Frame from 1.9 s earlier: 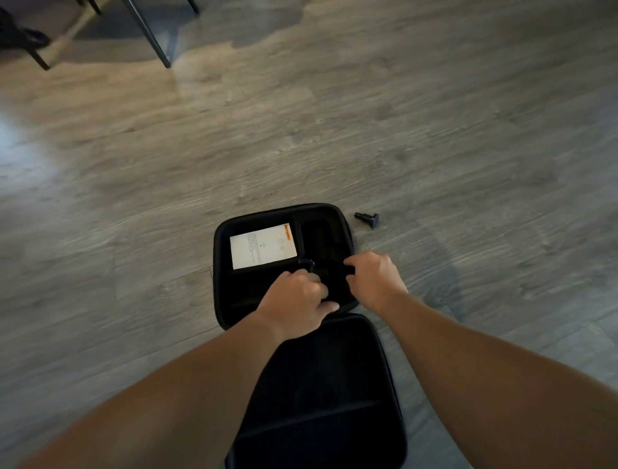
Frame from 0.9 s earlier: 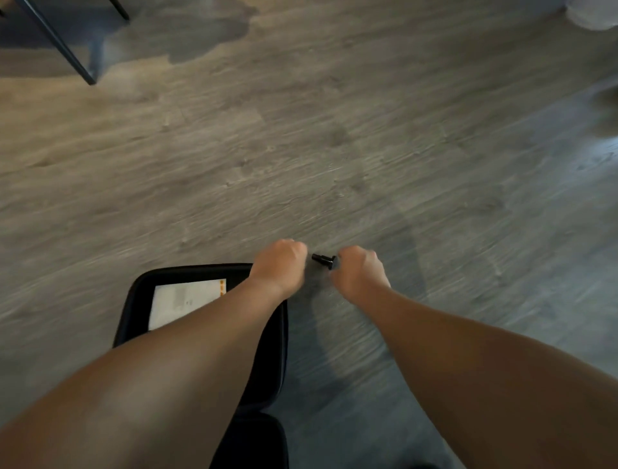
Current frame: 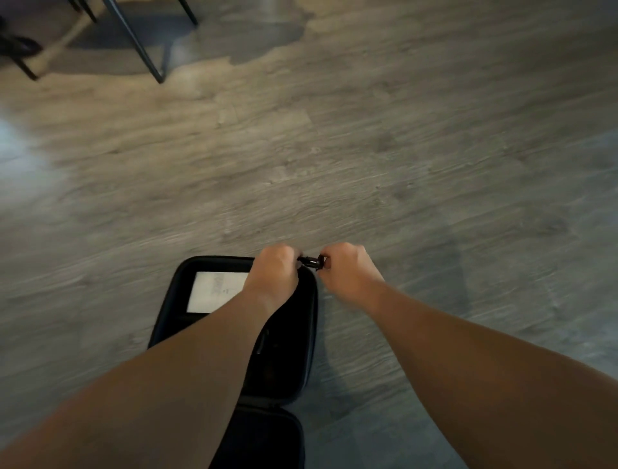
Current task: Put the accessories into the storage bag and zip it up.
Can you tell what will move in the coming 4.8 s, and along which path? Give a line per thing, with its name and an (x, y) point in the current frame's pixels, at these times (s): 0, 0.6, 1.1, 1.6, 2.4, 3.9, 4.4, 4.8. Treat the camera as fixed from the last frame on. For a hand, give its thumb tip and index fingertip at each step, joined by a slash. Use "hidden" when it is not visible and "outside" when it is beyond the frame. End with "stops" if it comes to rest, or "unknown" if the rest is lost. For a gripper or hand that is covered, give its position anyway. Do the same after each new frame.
gray DRAX zippered storage case: (237, 334) (237, 334) (238, 340) (220, 297) (193, 314) (184, 304) (174, 311) (183, 316)
small black knob attachment: (313, 262) (251, 293) (252, 299) (252, 299) (252, 299) (252, 299) (252, 299) hidden
left hand: (294, 259)/(297, 267) (222, 315)/(223, 314) (187, 339)/(186, 344) (195, 316)/(198, 310) (125, 303)/(125, 304) (94, 303)/(87, 278) (76, 314)/(89, 307) (82, 342)/(100, 315)
right hand: (325, 267)/(329, 272) (253, 293)/(261, 280) (287, 281)/(267, 265) (286, 331)/(286, 316) (196, 331)/(206, 330) (200, 232)/(194, 202) (241, 246)/(225, 231) (266, 308)/(241, 276)

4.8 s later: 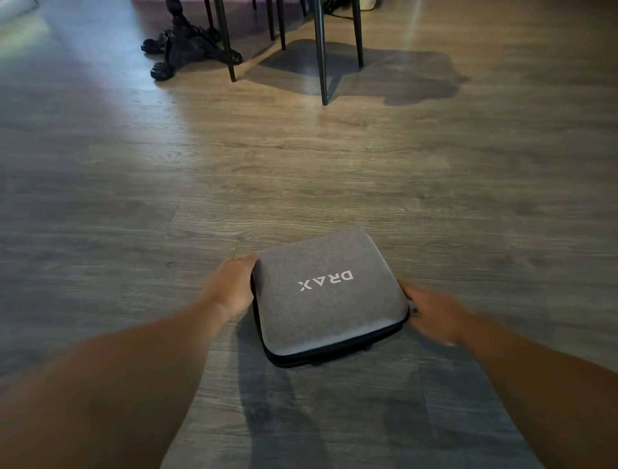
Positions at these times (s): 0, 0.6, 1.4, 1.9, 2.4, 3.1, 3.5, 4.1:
gray DRAX zippered storage case: (328, 293) (325, 293) (340, 263) (338, 258) (322, 259) (313, 269) (313, 270) (310, 263)
left hand: (246, 282)/(262, 267) (255, 263)/(260, 271) (272, 294)/(283, 290) (270, 293)/(270, 302) (251, 299)/(255, 305) (244, 300)/(249, 305) (243, 300)/(247, 305) (245, 308)/(247, 314)
right hand: (397, 315)/(382, 279) (375, 329)/(383, 269) (352, 330)/(373, 268) (349, 323)/(371, 267) (324, 324)/(354, 274) (281, 333)/(306, 296) (309, 324)/(300, 284) (299, 318)/(303, 270)

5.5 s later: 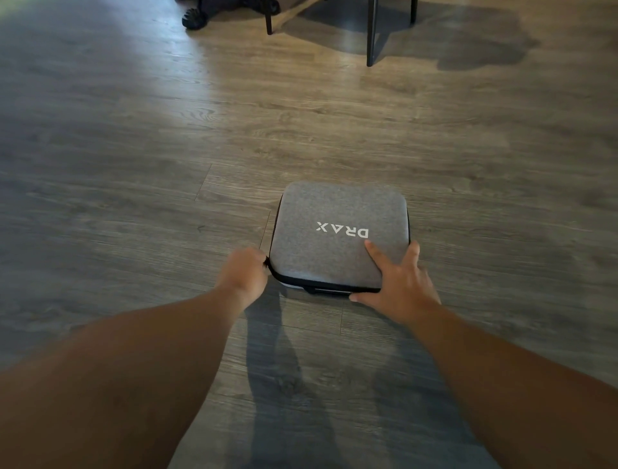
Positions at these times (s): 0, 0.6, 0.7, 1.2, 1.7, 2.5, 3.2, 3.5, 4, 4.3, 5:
gray DRAX zippered storage case: (340, 236) (337, 240) (337, 241) (342, 241) (334, 233) (311, 232) (329, 231) (323, 228) (321, 234) (321, 240) (314, 246)
left hand: (257, 268)/(260, 277) (254, 283)/(257, 294) (258, 281)/(258, 295) (270, 293)/(272, 294) (269, 286)/(270, 291) (259, 281)/(264, 292) (265, 286)/(268, 291) (283, 296)/(287, 302) (279, 298)/(279, 303) (261, 309)/(263, 316) (251, 258)/(246, 282)
right hand: (349, 298)/(370, 239) (346, 298)/(371, 241) (335, 300)/(371, 240) (279, 281)/(294, 236) (350, 290)/(365, 233) (312, 295)/(310, 244) (328, 294)/(333, 243) (303, 293)/(319, 242) (320, 308)/(317, 255) (293, 305)/(302, 257) (327, 262)/(347, 247)

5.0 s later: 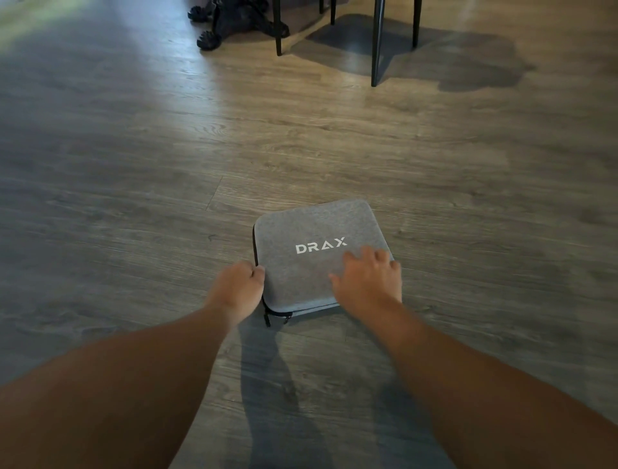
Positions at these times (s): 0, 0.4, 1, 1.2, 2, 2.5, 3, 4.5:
gray DRAX zippered storage case: (322, 255) (320, 253) (342, 198) (356, 145) hidden hidden outside outside
left hand: (261, 266)/(256, 289) (267, 256)/(271, 262) (284, 193)/(282, 205) (292, 141)/(286, 149) unknown
right hand: (334, 271)/(353, 257) (359, 260)/(378, 251) (387, 202)/(397, 182) (411, 147)/(419, 129) unknown

